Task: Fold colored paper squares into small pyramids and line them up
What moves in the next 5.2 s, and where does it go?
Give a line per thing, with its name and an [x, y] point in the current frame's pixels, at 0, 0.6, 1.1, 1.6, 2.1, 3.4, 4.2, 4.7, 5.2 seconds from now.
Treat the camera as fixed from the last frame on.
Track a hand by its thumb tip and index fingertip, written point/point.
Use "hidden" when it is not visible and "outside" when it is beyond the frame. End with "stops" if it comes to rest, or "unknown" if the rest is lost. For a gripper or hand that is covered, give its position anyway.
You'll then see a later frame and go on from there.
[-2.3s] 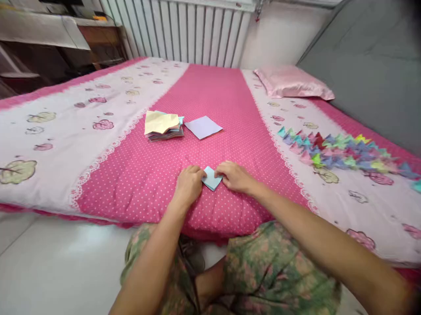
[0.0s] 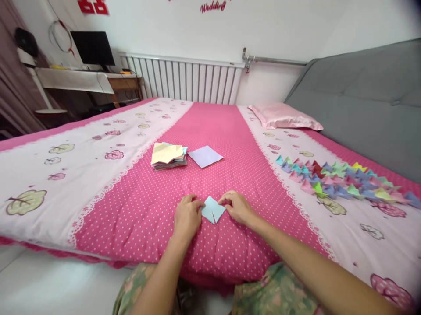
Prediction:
light blue folded paper: [212, 210] [210, 205] [212, 197] [210, 199] [208, 200] [207, 200] [222, 210] stops
left hand: [198, 208]/[205, 205] [198, 212]/[209, 202] [215, 207]/[215, 205] [213, 208]/[214, 202] [214, 209]/[213, 204] [215, 205]/[214, 204] [212, 204]/[212, 201] [210, 205]/[210, 204] [221, 211]/[220, 204]
right hand: [230, 205]/[219, 205] [222, 200]/[215, 200] [219, 204]/[221, 193] [220, 208]/[216, 195] [221, 206]/[214, 202] [222, 203]/[221, 201] [224, 205]/[216, 199] [227, 207]/[218, 207] [222, 212]/[225, 204]

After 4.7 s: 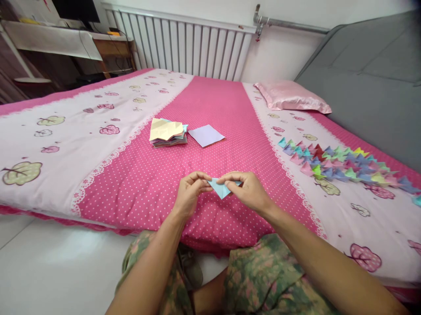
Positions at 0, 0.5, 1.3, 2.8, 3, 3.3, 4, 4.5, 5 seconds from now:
light blue folded paper: [222, 187] [224, 187] [224, 173] [216, 185] [218, 185] [220, 183] [218, 185] [218, 187] [216, 188]
left hand: [209, 181]/[210, 180] [220, 187]/[219, 180] [215, 181]/[216, 180] [219, 184]/[213, 189] [219, 183]/[216, 185] [216, 181]/[219, 177] [212, 178]/[217, 181] [213, 179]/[216, 183] [224, 189]/[225, 182]
right hand: [226, 183]/[217, 183] [221, 188]/[224, 180] [225, 177]/[226, 171] [223, 182]/[224, 176] [223, 179]/[225, 178] [225, 178]/[225, 176] [223, 181]/[224, 179] stops

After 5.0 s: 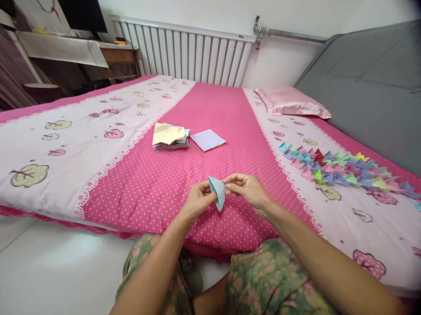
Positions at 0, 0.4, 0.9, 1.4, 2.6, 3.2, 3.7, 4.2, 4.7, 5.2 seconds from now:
left hand: [226, 192]/[227, 186] [221, 193]/[225, 182] [216, 192]/[220, 173] [219, 185]/[220, 173] [231, 197]/[230, 194] [228, 194]/[226, 196] [227, 193]/[227, 194] [221, 187]/[222, 191] [218, 184]/[221, 185] [218, 185]/[218, 190]
right hand: [225, 186]/[224, 183] [216, 197]/[216, 184] [226, 189]/[214, 178] [230, 188]/[214, 181] [225, 180]/[222, 183] [224, 182]/[221, 182] [223, 186]/[223, 180] [220, 194]/[221, 186] [216, 195]/[220, 192] [216, 202]/[218, 191]

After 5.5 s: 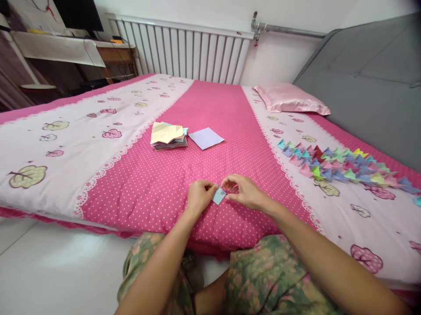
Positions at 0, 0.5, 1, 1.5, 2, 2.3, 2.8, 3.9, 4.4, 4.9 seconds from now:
left hand: [217, 186]/[216, 192] [208, 196]/[213, 194] [212, 200]/[217, 197] [211, 191]/[209, 197] [210, 191]/[211, 188] [211, 190]/[213, 190] [210, 190]/[212, 190] [211, 194]/[212, 190] [205, 195]/[213, 193] [205, 196]/[212, 195]
right hand: [226, 197]/[222, 189] [224, 199]/[218, 193] [224, 199]/[219, 195] [221, 192]/[220, 192] [220, 192]/[220, 191] [219, 189]/[220, 191] [216, 189]/[218, 190] [217, 193]/[211, 187] [221, 193]/[211, 188] [222, 194]/[210, 189]

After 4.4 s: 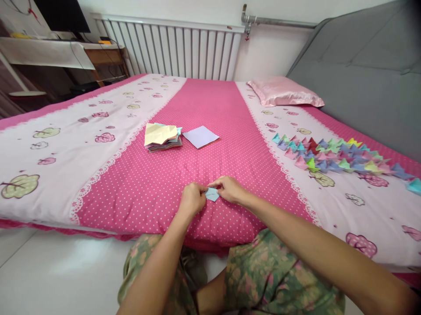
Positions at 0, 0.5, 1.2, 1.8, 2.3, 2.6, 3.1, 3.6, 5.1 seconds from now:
light blue folded paper: [212, 194] [212, 194] [212, 188] [210, 184] [211, 187] [211, 188] [212, 182] stops
left hand: [201, 194]/[209, 191] [201, 196]/[209, 193] [207, 194]/[212, 190] [212, 187]/[210, 185] [208, 185]/[208, 183] [208, 185]/[209, 186] [213, 186]/[211, 183] stops
right hand: [218, 191]/[207, 187] [219, 192]/[206, 188] [217, 186]/[209, 185] [214, 186]/[211, 183] stops

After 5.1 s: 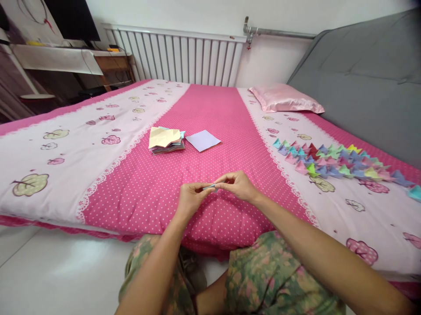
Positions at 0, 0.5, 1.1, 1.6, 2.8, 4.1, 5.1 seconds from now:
light blue folded paper: [212, 186] [214, 185] [216, 180] [217, 179] [215, 186] [212, 185] [214, 182]
left hand: [215, 189]/[215, 186] [211, 185]/[212, 186] [207, 183]/[208, 183] [211, 186]/[214, 183] [216, 188]/[216, 181] [212, 184]/[211, 182] [217, 187]/[217, 186]
right hand: [216, 186]/[214, 185] [218, 183]/[217, 182] [218, 186]/[216, 175] [220, 177]/[216, 176] [215, 183]/[208, 181] [216, 185]/[212, 184] [217, 180]/[216, 178]

